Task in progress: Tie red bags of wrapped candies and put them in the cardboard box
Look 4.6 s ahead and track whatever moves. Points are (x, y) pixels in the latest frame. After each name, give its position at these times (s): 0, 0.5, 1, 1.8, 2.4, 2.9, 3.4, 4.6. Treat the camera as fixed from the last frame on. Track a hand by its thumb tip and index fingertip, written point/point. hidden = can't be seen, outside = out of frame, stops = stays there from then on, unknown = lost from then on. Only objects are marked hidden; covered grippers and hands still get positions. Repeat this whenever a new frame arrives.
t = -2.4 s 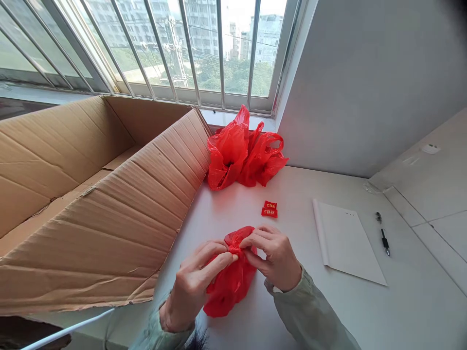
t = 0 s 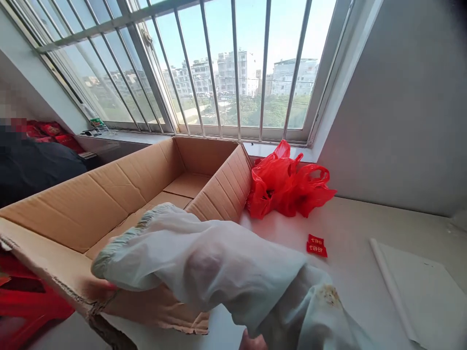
red plastic bag of candies: (269, 190) (269, 190) (272, 187) (341, 251) (342, 254) (331, 272) (328, 280) (339, 296)

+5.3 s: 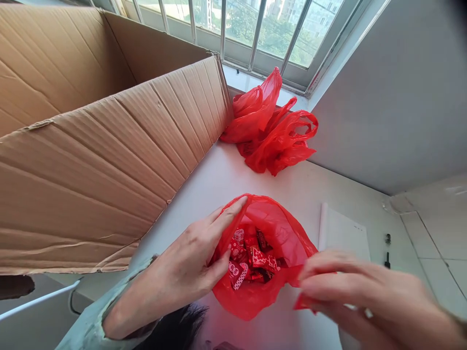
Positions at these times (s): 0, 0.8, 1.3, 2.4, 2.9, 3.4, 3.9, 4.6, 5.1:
red plastic bag of candies: (259, 255) (252, 262) (246, 258) (250, 256) (249, 252) (251, 256) (249, 259) (242, 261) (245, 263)
left hand: (221, 245)/(250, 203) (203, 255)/(236, 218) (196, 257)/(230, 221) (209, 263)/(242, 246) (183, 306)/(237, 293) (210, 278)/(249, 271) (204, 253)/(226, 232) (199, 243)/(217, 220) (200, 251)/(222, 216)
right hand: (318, 293)/(301, 292) (248, 274)/(240, 264) (235, 257)/(221, 242) (259, 282)/(257, 277) (274, 267)/(270, 258) (249, 292)/(242, 281) (213, 287)/(207, 281) (241, 279)/(239, 276) (244, 279)/(236, 271)

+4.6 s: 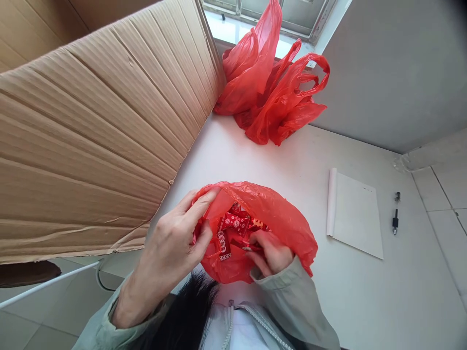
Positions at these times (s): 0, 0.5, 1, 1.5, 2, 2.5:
red plastic bag of candies: (252, 229) (255, 231) (254, 233) (256, 232) (261, 238) (261, 237)
left hand: (205, 217)/(221, 192) (208, 224)/(226, 188) (208, 224)/(226, 189) (214, 222)/(227, 187) (221, 229)/(240, 196) (223, 229)/(239, 195)

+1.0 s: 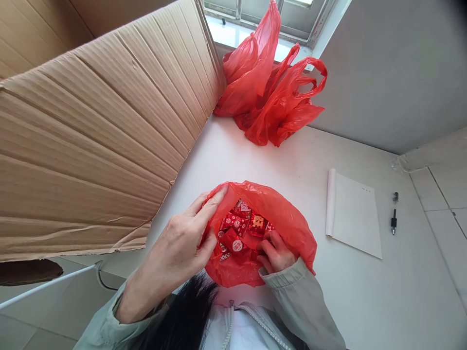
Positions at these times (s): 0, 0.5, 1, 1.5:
left hand: (209, 223)/(227, 189) (215, 221)/(227, 187) (222, 228)/(240, 195) (223, 228)/(239, 195)

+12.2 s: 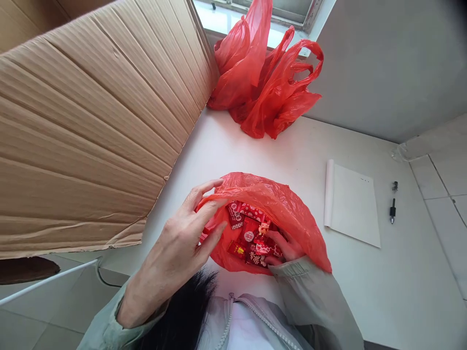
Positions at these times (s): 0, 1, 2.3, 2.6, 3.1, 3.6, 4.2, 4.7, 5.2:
red plastic bag of candies: (260, 222) (256, 212) (256, 214) (257, 212) stops
dark red candy with white pattern: (255, 258) (257, 242) (260, 226) (234, 216) (230, 216) stops
red candy with yellow label: (239, 251) (239, 251) (239, 251) (238, 245) (237, 238) (250, 232) (260, 233) (248, 235) (234, 238)
left hand: (219, 219)/(232, 203) (217, 226)/(233, 208) (218, 222)/(232, 204) (221, 219)/(227, 190) (215, 215)/(223, 183) stops
right hand: (266, 252)/(261, 233) (262, 239)/(254, 232) (258, 229)/(257, 228) (235, 220)/(235, 225) (246, 238)/(244, 233) (251, 240)/(256, 232) (262, 235)/(261, 227) (236, 231)/(233, 224) (247, 228)/(240, 217)

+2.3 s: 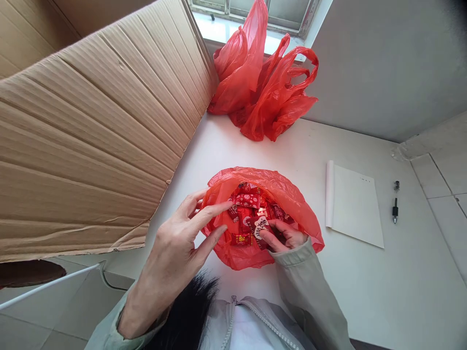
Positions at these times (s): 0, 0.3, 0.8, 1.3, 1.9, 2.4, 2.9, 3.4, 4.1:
dark red candy with white pattern: (260, 227) (235, 218) (231, 217) stops
red candy with yellow label: (241, 239) (240, 239) (238, 239) (251, 233) (260, 234) (249, 237) (235, 239) stops
left hand: (219, 224)/(233, 206) (223, 221)/(227, 193) (216, 218)/(224, 186) (213, 219)/(222, 186) (214, 219)/(224, 186) (214, 218)/(225, 188) (214, 217)/(224, 186) (214, 217)/(221, 186) (213, 216)/(225, 189)
right hand: (259, 230)/(258, 229) (236, 222)/(237, 227) (248, 240)/(245, 235) (253, 242)/(258, 234) (264, 237)/(263, 229) (238, 233)/(234, 226) (249, 230)/(242, 219) (262, 230)/(259, 218) (278, 246)/(269, 226)

